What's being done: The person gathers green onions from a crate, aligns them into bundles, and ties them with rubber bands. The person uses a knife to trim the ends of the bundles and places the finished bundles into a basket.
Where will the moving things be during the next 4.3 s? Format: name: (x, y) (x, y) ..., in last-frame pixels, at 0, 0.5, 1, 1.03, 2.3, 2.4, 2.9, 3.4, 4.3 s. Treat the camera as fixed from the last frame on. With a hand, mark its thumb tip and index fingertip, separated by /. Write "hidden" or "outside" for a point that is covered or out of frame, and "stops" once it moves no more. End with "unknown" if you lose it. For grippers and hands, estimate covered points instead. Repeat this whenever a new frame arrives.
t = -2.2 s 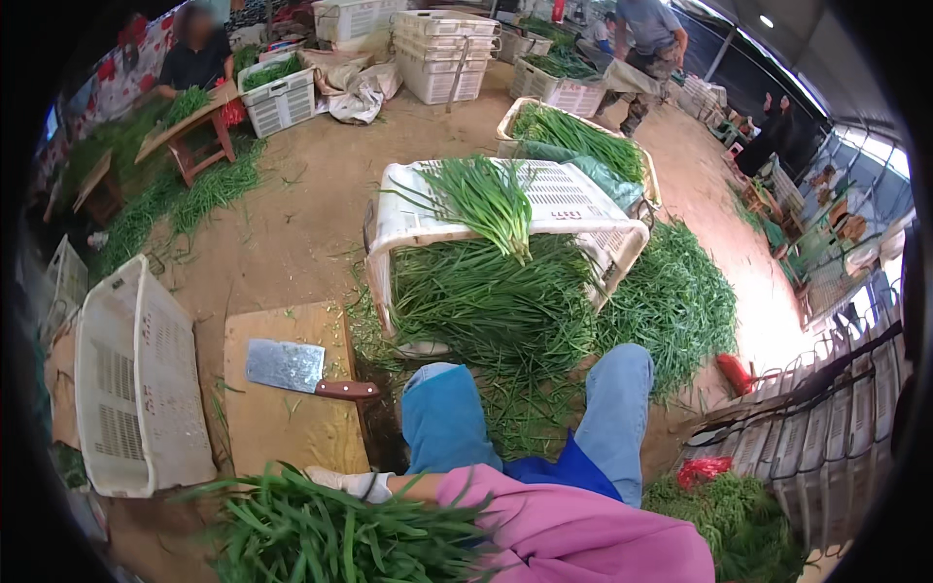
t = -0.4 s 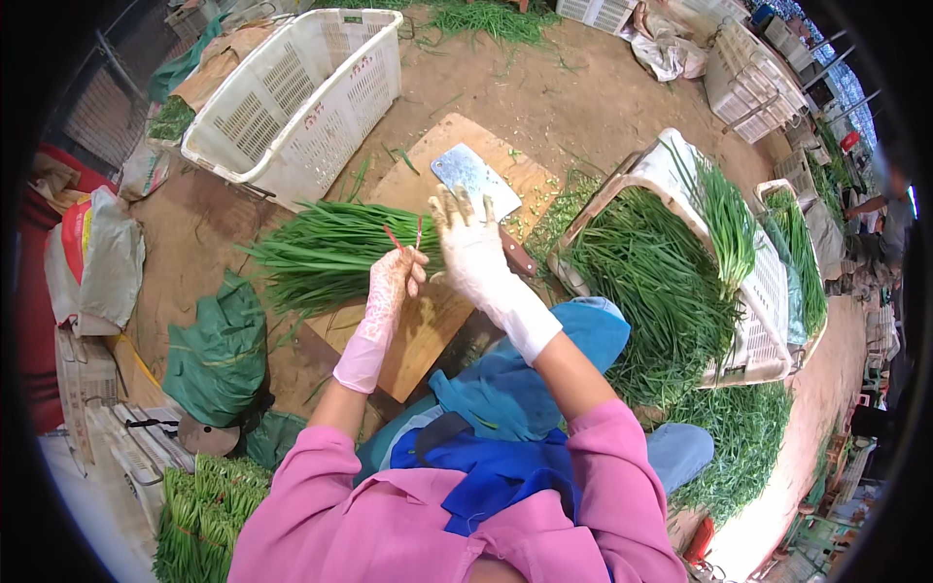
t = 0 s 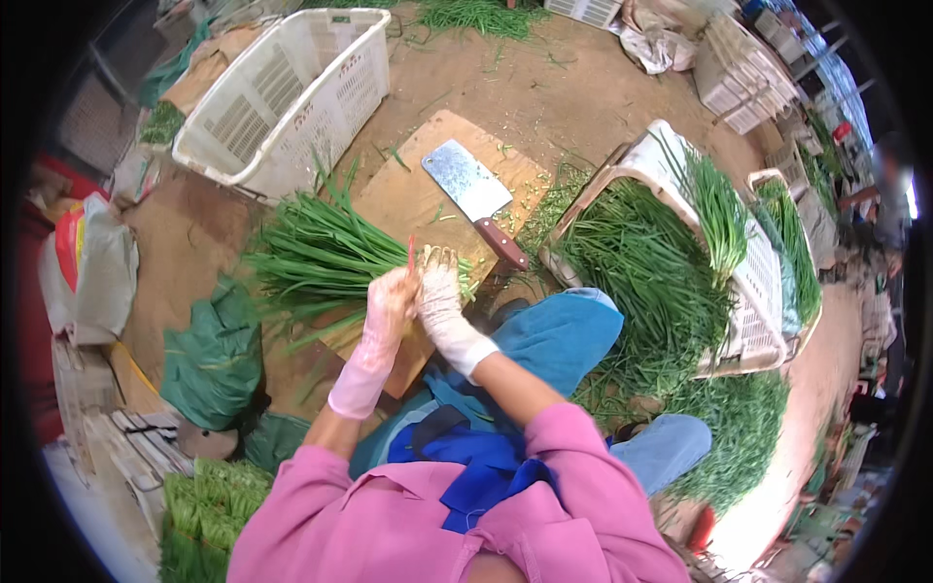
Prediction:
large tied bundle of green onions: (347, 259) (344, 290) (357, 263) (357, 263) (339, 254) (341, 249) (342, 246) (357, 286) (519, 318)
cleaver with wooden handle: (472, 192) (472, 192) (468, 187) (468, 186) (454, 236) (457, 239) (450, 217) (466, 198) (452, 188)
left hand: (410, 274)/(409, 296) (412, 310)/(407, 336) (386, 357)/(387, 339) (407, 374)/(406, 354) (432, 261)/(426, 219) (432, 262)/(429, 218) (421, 269)/(435, 204) (397, 234)/(395, 198) (577, 264)/(570, 232)
right hand: (414, 280)/(419, 250) (412, 301)/(413, 282) (488, 239)/(499, 210) (492, 245)/(498, 218) (466, 285)/(468, 283) (466, 284)/(470, 280) (463, 260)/(473, 254) (474, 251)/(485, 230) (618, 285)/(641, 267)

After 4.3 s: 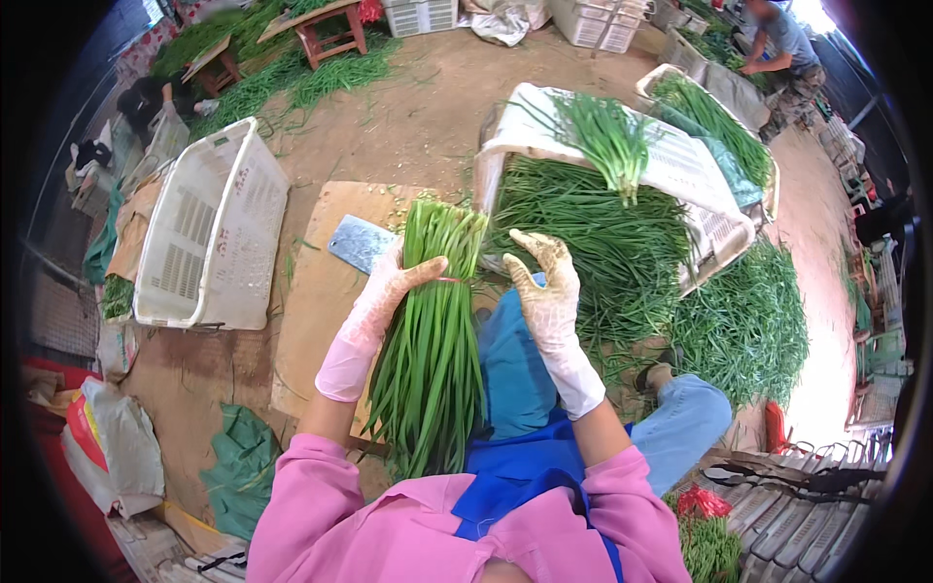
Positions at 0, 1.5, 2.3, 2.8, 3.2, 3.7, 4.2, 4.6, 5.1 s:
large tied bundle of green onions: (430, 332) (553, 298) (574, 364) (703, 371) hidden outside outside outside outside
left hand: (450, 262)/(445, 236) (527, 151)/(628, 139) (632, 256)/(650, 235) (741, 363)/(763, 274) (659, 273)/(663, 246) (581, 258)/(580, 242) (562, 269)/(562, 255) (555, 297)/(560, 284) (545, 329)/(550, 315)
right hand: (511, 259)/(522, 231) (708, 390)/(709, 387) (689, 323)/(690, 315) (710, 384)/(764, 342) unknown

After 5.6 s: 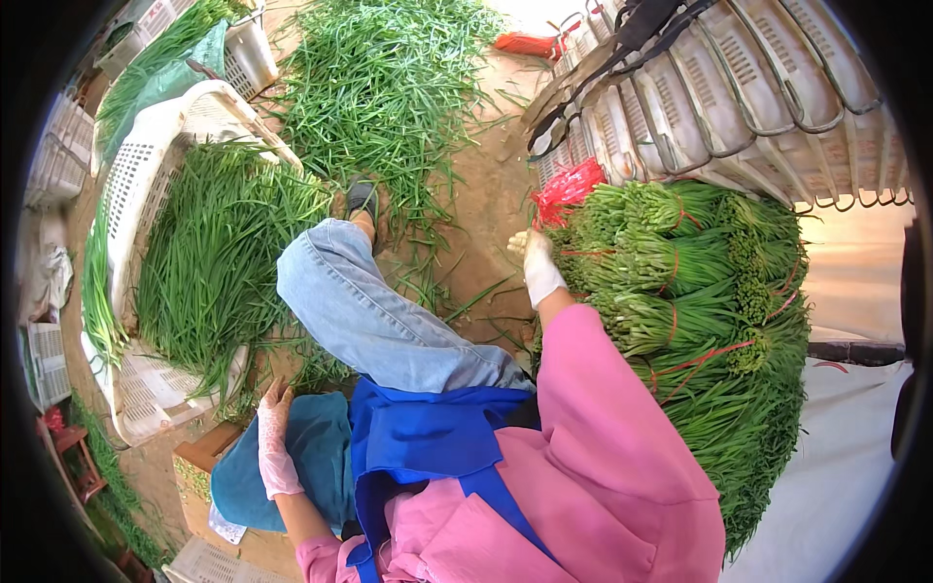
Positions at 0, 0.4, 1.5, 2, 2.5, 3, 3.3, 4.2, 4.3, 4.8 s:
small loose bunch of green onions: (99, 291) (99, 291) (98, 314) (149, 459) (179, 455) (179, 445) (171, 457) (258, 559) (256, 554) outside
thin red tie band: hidden hidden (251, 516) (227, 538) (227, 538) (227, 538) (227, 538) (227, 538) (227, 538) (220, 526)
left hand: (290, 390)/(281, 375) (279, 388)/(274, 376) (301, 541)/(299, 543) (153, 464)/(147, 419) (169, 444)/(158, 412) (167, 431)/(159, 400) (161, 435)/(155, 411) (277, 558)/(289, 563) (291, 548)/(289, 557) (298, 520)/(294, 520)
right hand: (530, 224)/(514, 231) (444, 278)/(440, 289) (124, 279)/(125, 262) (209, 417)/(157, 398) (247, 435)/(231, 432) (253, 435)/(231, 423) (300, 453)/(284, 435) (280, 524)/(278, 520) (277, 517)/(278, 513) (270, 549)/(275, 543)

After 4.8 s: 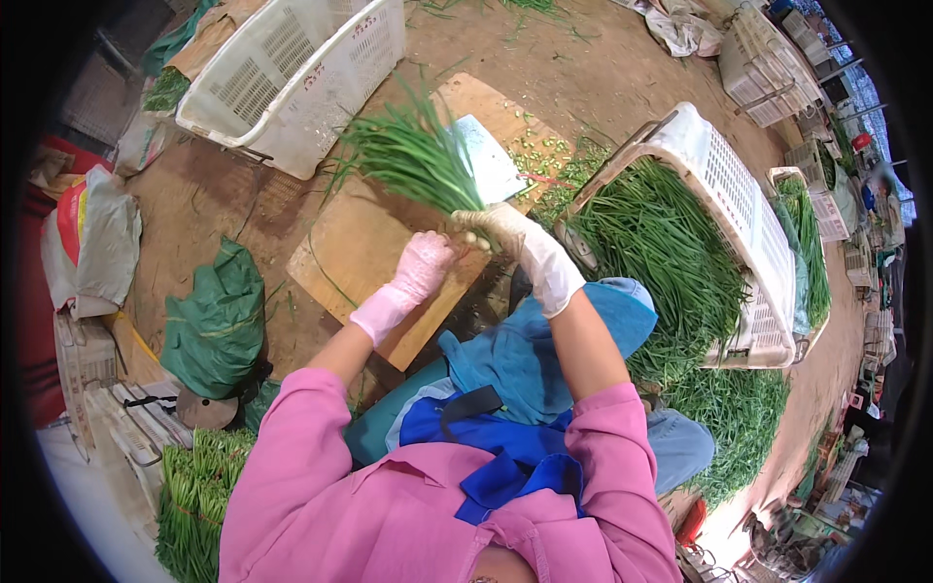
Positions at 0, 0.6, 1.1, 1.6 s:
small loose bunch of green onions: (426, 163) (436, 185) (419, 219) (530, 276)
thin red tie band: (522, 179) (532, 183) (506, 207) (590, 219)
left hand: (454, 263)/(454, 254) (457, 271)/(459, 255) (399, 287)/(404, 285) (549, 266)/(563, 256)
right hand: (457, 220)/(461, 232) (474, 231)/(472, 237) (465, 275)/(490, 277) (629, 253)/(626, 238)

